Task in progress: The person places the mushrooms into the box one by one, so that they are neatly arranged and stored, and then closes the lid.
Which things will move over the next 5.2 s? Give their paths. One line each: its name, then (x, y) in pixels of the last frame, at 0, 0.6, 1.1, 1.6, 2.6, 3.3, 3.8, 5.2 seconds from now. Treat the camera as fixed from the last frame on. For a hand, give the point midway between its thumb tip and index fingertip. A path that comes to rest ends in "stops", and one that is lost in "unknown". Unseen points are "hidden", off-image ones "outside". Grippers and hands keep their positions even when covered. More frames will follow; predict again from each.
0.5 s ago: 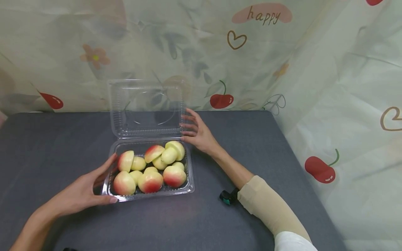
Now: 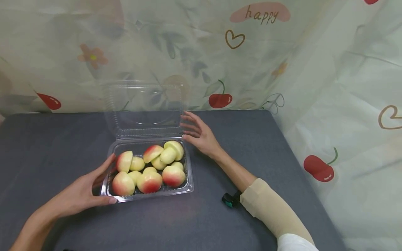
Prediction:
clear plastic clamshell box lid: (147, 109) (145, 113) (142, 121) (142, 138) (148, 151) (148, 163) (148, 165) (148, 166)
left hand: (121, 173) (121, 173) (120, 173) (117, 172) (111, 174) (109, 171) (112, 176) (112, 179)
right hand: (185, 125) (189, 127) (193, 130) (193, 135) (191, 143) (190, 150) (189, 159) (189, 168)

